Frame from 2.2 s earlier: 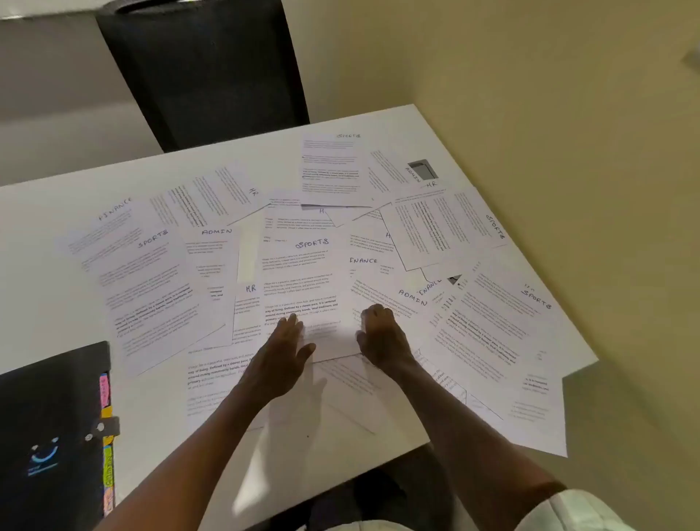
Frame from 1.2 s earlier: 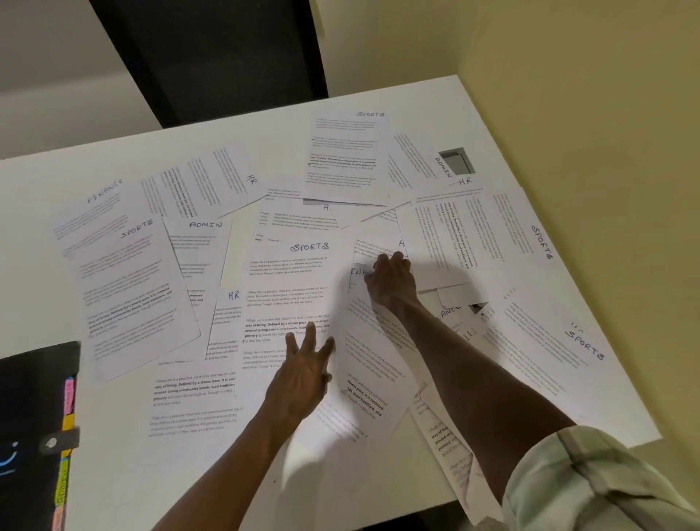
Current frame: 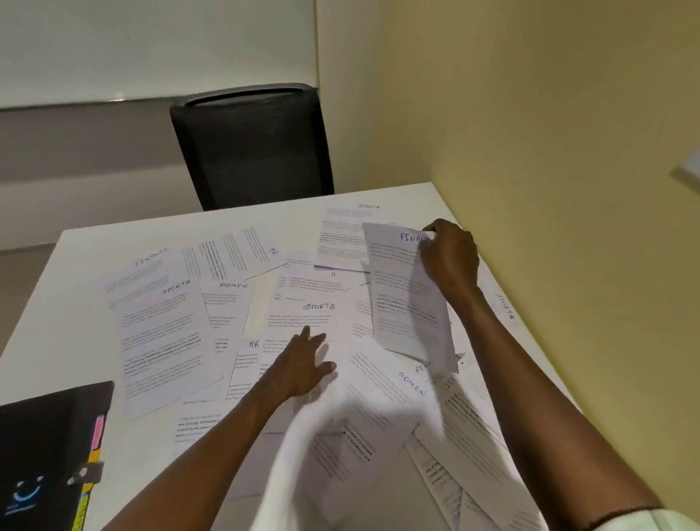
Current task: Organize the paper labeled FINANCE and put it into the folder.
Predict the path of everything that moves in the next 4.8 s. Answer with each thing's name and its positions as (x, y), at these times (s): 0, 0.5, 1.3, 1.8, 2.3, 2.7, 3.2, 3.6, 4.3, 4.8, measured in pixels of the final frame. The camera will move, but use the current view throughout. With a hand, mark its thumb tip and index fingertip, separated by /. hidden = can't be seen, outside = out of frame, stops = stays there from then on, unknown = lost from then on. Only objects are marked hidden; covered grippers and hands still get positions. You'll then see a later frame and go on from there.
paper labeled FINANCE: (407, 293) (388, 263) (352, 334) (332, 376) (332, 392) (315, 399) (326, 400) (342, 400) (332, 393) (324, 398)
paper labeled FINANCE: (432, 383) (432, 383) (432, 383) (432, 383) (432, 383) (432, 376) (429, 375) (430, 372) (426, 360) (418, 362)
left hand: (334, 362)/(320, 330) (345, 264)/(304, 229) (323, 312)/(321, 309) (304, 369)/(303, 364) (304, 385)/(303, 385) (288, 393)/(290, 391) (300, 391)/(300, 387) (314, 389)/(312, 390) (305, 382)/(306, 380) (299, 388)/(295, 388)
right hand: (432, 239)/(428, 231) (414, 207)/(408, 210) (390, 334)/(392, 319) (421, 382)/(422, 381) (439, 379)/(458, 366) (426, 371)/(456, 364) (430, 377)/(440, 351) (421, 386)/(435, 355) (436, 340)/(433, 343) (426, 373)/(421, 349)

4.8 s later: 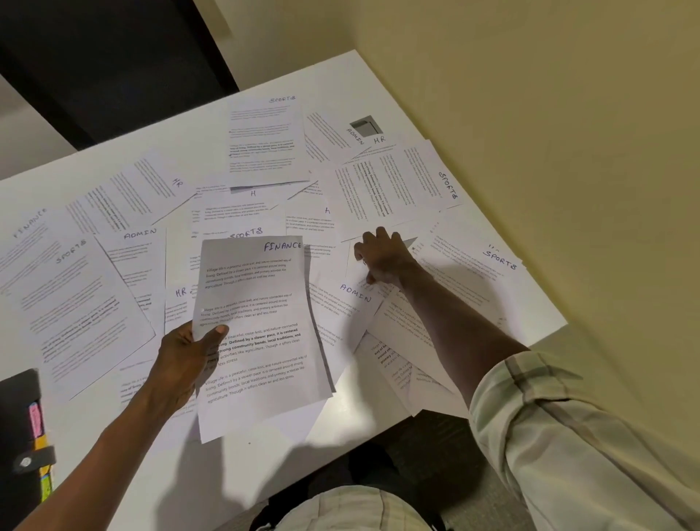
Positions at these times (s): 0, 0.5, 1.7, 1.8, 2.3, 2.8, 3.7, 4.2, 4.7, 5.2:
paper labeled FINANCE: (258, 331) (254, 328) (218, 275) (216, 264) (152, 210) (146, 191) hidden hidden hidden hidden
paper labeled FINANCE: (361, 268) (365, 251) (325, 165) (294, 166) (236, 265) (243, 271) (257, 310) (265, 317) (271, 310) (272, 306)
paper labeled SPORTS: (448, 307) (448, 307) (448, 307) (448, 307) (448, 307) (448, 307) (448, 307) (457, 288) (429, 275) (441, 297)
left hand: (224, 329)/(224, 329) (222, 323)/(221, 322) (183, 279)/(189, 274) (174, 269)/(181, 266) (189, 268)/(207, 254) (211, 264)/(220, 252) (232, 307)/(225, 298) (234, 313)/(235, 300) (237, 306)/(235, 290) (238, 300)/(236, 286)
right hand: (372, 278)/(363, 254) (384, 232)/(377, 235) (330, 71)/(309, 76) (292, 56)/(270, 56) (252, 130)/(266, 134) (275, 157)/(322, 99) (438, 298)/(485, 313) (456, 302)/(475, 304) (447, 285)/(443, 281) (466, 312)/(484, 322)

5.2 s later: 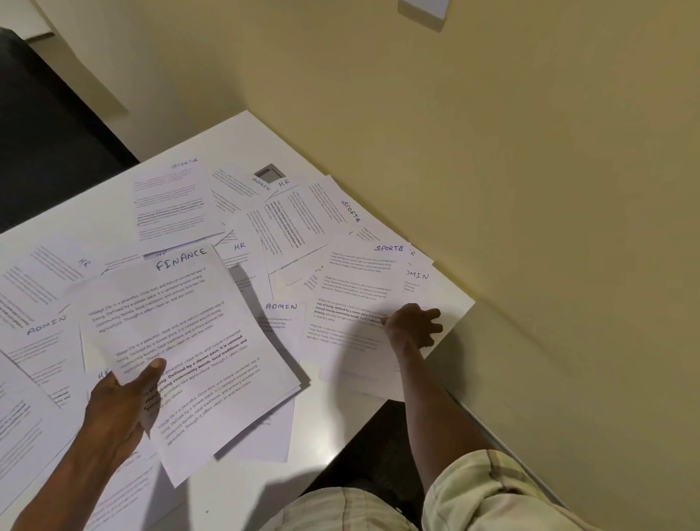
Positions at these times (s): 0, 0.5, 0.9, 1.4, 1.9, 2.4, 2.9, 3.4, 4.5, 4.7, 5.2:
paper labeled FINANCE: (190, 355) (187, 351) (159, 361) (92, 389) (38, 406) (39, 399) (41, 396) (60, 384) (63, 380) (60, 380) (9, 384)
paper labeled FINANCE: hidden hidden hidden hidden hidden hidden outside outside (3, 242) outside outside
paper labeled SPORTS: (359, 307) (335, 307) (379, 288) (384, 277) stops
paper labeled ADMIN: (413, 287) (362, 277) (392, 356) (390, 350) (390, 350) (390, 350) (390, 350) (390, 350) hidden hidden hidden
paper labeled ADMIN: (279, 350) (279, 350) (279, 350) (228, 380) (277, 377) (284, 371) stops
paper labeled SPORTS: hidden hidden hidden (151, 334) (151, 334) (142, 348) (151, 374) (165, 447) (165, 430) stops
paper labeled HR: hidden hidden hidden (142, 274) (142, 274) (142, 274) (138, 294) (151, 313) (139, 319) stops
left hand: (161, 361)/(157, 347) (157, 358)/(155, 345) (126, 372)/(126, 362) (62, 411)/(61, 395) (4, 419)/(2, 413) (4, 410)/(6, 403) (4, 415)/(6, 407) (29, 394)/(11, 412) (26, 392)/(30, 390) (17, 388)/(24, 401) outside
right hand: (392, 316)/(409, 320) (370, 311)/(377, 305) (416, 285)/(422, 270) (257, 362)/(272, 319) (307, 341)/(298, 305) (190, 372)/(186, 332) (174, 335)/(180, 304) (186, 386)/(170, 346) (139, 276)/(135, 260) (134, 266)/(133, 264) (67, 237)/(73, 246)

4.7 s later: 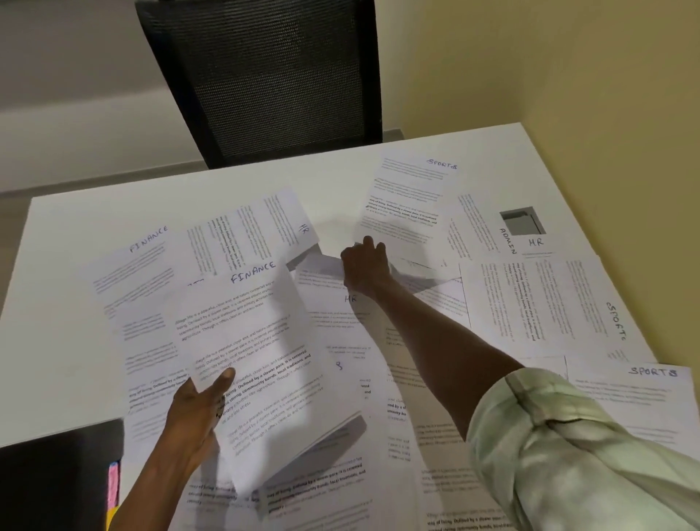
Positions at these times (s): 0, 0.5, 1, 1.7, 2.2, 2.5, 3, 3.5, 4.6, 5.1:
paper labeled FINANCE: (262, 367) (229, 356) (192, 326) (179, 290) (129, 283) hidden hidden hidden hidden hidden
paper labeled FINANCE: (325, 269) (285, 331) (294, 340) outside outside outside (353, 426) (405, 388) (375, 385) (358, 374)
paper labeled SPORTS: (541, 301) (541, 301) (541, 301) (541, 301) (541, 301) (541, 301) (541, 301) (543, 302) (544, 301) (513, 381)
left hand: (236, 368)/(225, 366) (203, 357)/(181, 361) (146, 326)/(147, 312) (198, 350)/(246, 341) (236, 365)/(232, 317) (272, 372)/(265, 323) (290, 373)/(253, 370) (324, 359)/(310, 359) (306, 360)/(288, 356) (293, 366)/(269, 363)
right hand: (355, 269)/(352, 263) (352, 248)/(354, 261) (332, 161)/(327, 153) (298, 253)/(322, 222) (341, 286)/(396, 236) (320, 352)/(335, 312) (463, 338)/(481, 333) (494, 337)/(526, 326) (585, 339)/(604, 344) (537, 418)/(547, 397)

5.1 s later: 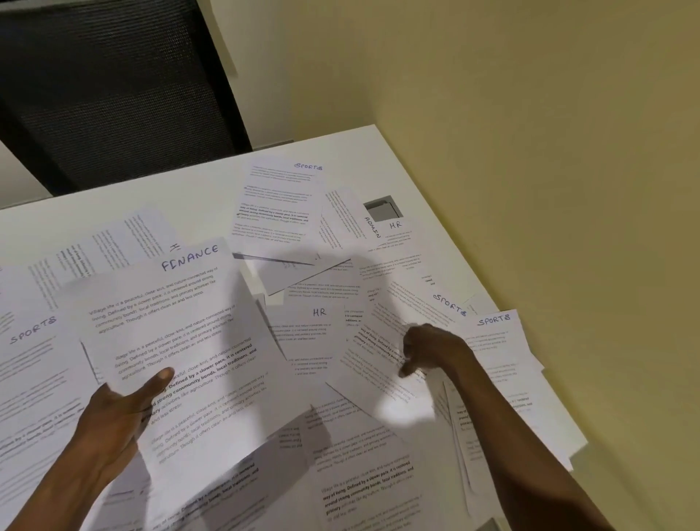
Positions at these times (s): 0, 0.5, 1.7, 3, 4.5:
paper labeled FINANCE: (188, 367) (183, 359) (174, 367) (149, 336) hidden
paper labeled FINANCE: (323, 288) (316, 286) (297, 285) (276, 271) (54, 526)
paper labeled SPORTS: (399, 350) (413, 332) stops
left hand: (157, 382)/(135, 387) (158, 370)/(146, 367) (155, 380)/(142, 385) (120, 346)/(117, 357) outside/(46, 405)
right hand: (403, 374)/(413, 354) (318, 287)/(332, 263) (308, 283)/(330, 259) (315, 251)/(328, 258) (144, 326)/(200, 281)

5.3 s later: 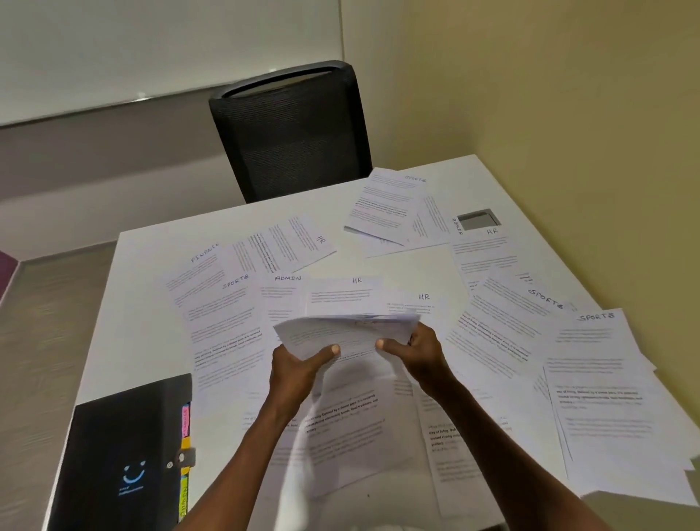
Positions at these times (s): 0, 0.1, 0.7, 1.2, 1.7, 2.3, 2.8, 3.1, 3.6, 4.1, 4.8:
paper labeled FINANCE: (350, 342) (352, 333) (350, 330) (343, 335) (292, 332) (204, 330) (154, 343) (154, 347) (130, 342) (129, 338) (113, 323)
paper labeled FINANCE: (197, 274) (197, 274) (197, 274) (197, 274) (197, 274) (197, 274) (197, 274) (197, 274) (197, 274) (201, 269) (151, 189)
paper labeled HR: (279, 247) (279, 247) (279, 247) (279, 247) (279, 247) (279, 247) (288, 241) (290, 241) (246, 241) stops
left hand: (339, 350)/(323, 333) (339, 343)/(321, 326) (336, 344)/(319, 330) (328, 354)/(320, 343) (270, 333)/(273, 333) (182, 340)/(186, 330) (138, 351)/(137, 342) (132, 359)/(133, 346) (110, 350)/(108, 340) (108, 347)/(105, 331) (96, 331)/(90, 318)
right hand: (382, 342)/(382, 321) (381, 335)/(381, 316) (378, 333)/(381, 318) (368, 353)/(373, 338) (320, 335)/(330, 315) (304, 279)/(309, 263) (296, 278)/(313, 268) (306, 270)/(319, 276) (215, 275)/(233, 262) (225, 274)/(233, 265) (176, 170)/(178, 169)

